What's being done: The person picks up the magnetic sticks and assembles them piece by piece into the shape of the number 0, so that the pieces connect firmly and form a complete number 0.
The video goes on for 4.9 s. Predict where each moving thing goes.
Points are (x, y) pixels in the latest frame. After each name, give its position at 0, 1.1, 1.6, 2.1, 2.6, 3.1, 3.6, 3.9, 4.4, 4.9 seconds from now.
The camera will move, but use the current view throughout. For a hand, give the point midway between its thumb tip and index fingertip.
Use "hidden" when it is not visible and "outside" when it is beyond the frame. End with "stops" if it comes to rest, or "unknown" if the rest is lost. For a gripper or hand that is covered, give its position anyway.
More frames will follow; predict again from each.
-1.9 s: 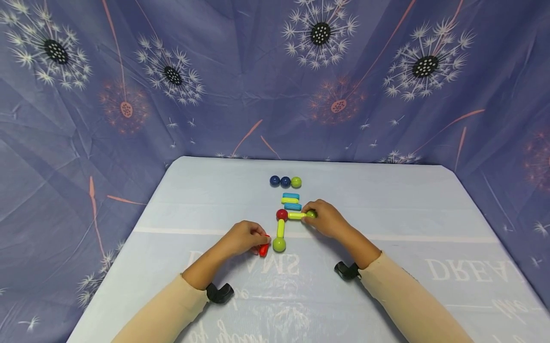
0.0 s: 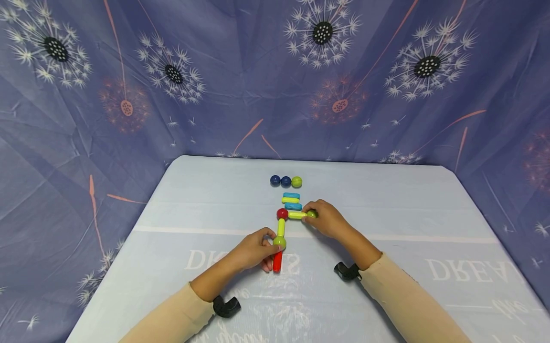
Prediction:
green magnetic ball: (297, 181) (297, 181) (297, 181) (297, 181) (296, 182) (297, 182) (300, 182) (303, 181) (303, 182) (301, 192)
right hand: (303, 219) (303, 195) (301, 184) (298, 179) (297, 181) (296, 182) (301, 181) (304, 181) (304, 182) (300, 192)

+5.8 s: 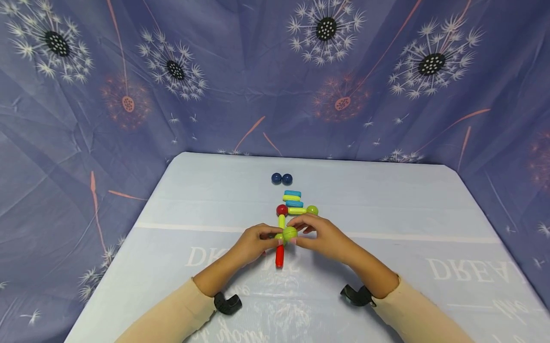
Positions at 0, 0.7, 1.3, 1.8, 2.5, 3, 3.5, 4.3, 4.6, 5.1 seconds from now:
green magnetic ball: (290, 233) (279, 267) (278, 275) stops
right hand: (289, 236) (277, 270) (278, 280) (277, 280) (281, 257) (292, 224) (298, 208) (295, 204) stops

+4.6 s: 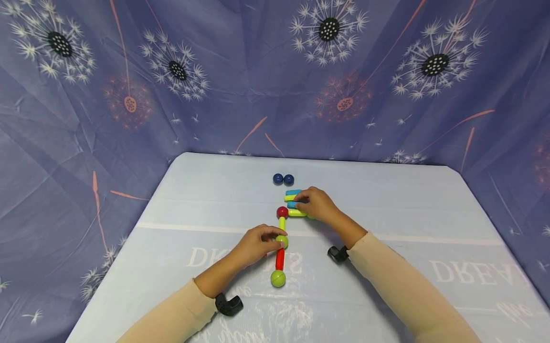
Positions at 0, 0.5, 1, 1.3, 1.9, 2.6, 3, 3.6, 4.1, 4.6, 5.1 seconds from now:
red magnetic stick: (280, 260) (280, 260) (279, 258) (278, 255) (276, 252) stops
green magnetic ball: (278, 278) (278, 278) (277, 277) (275, 274) (274, 270) stops
light blue magnetic stick: (294, 205) (292, 203) (294, 200) (297, 202) (301, 215) (299, 247) (294, 260) (292, 266) stops
left hand: (286, 242) (285, 242) (285, 241) (283, 238) (280, 236) (280, 234) (281, 233) (281, 233) (281, 233) (280, 237) (279, 265)
right hand: (295, 205) (292, 204) (295, 202) (298, 203) (301, 217) (297, 251) (292, 264) (289, 271) stops

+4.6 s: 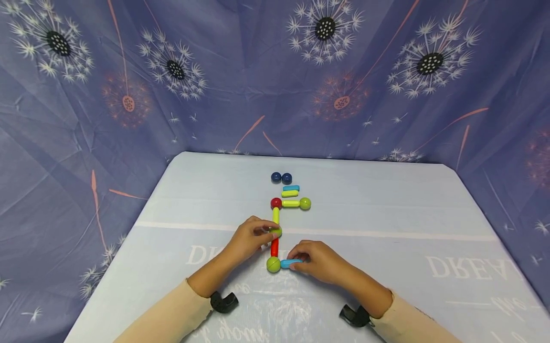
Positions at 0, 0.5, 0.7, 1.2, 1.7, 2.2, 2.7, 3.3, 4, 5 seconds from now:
left hand: (278, 235) (277, 262) stops
right hand: (289, 268) (290, 267) (289, 267) (293, 235) (297, 203) (295, 186) (291, 180) (285, 177) (286, 178) (292, 170)

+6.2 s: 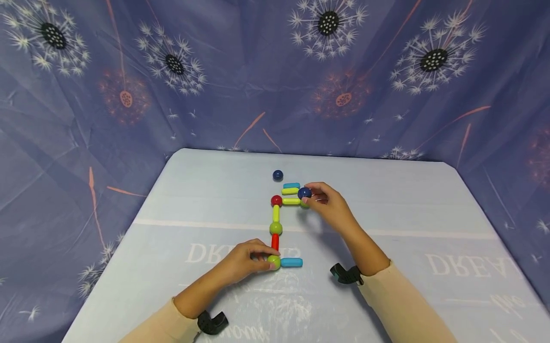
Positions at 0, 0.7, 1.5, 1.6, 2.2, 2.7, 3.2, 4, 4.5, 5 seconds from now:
dark blue magnetic ball: (304, 194) (311, 228) (311, 260) stops
left hand: (276, 265) (276, 264) (276, 264) (277, 264) (277, 264) (272, 250) (272, 216) (287, 188) (290, 189) (292, 190)
right hand: (304, 194) (311, 228) (311, 263) stops

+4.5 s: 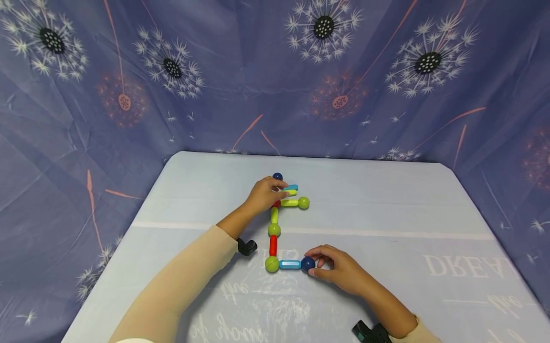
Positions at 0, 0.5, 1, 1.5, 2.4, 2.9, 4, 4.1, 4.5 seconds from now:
yellow-green magnetic stick: (290, 192) (290, 193) (291, 192) (292, 192) (289, 182) (296, 192) (306, 227) (307, 230) (309, 242)
left hand: (288, 191) (290, 192) (291, 193) (291, 194) (291, 183) (297, 193) (309, 225) (310, 228) (313, 239)

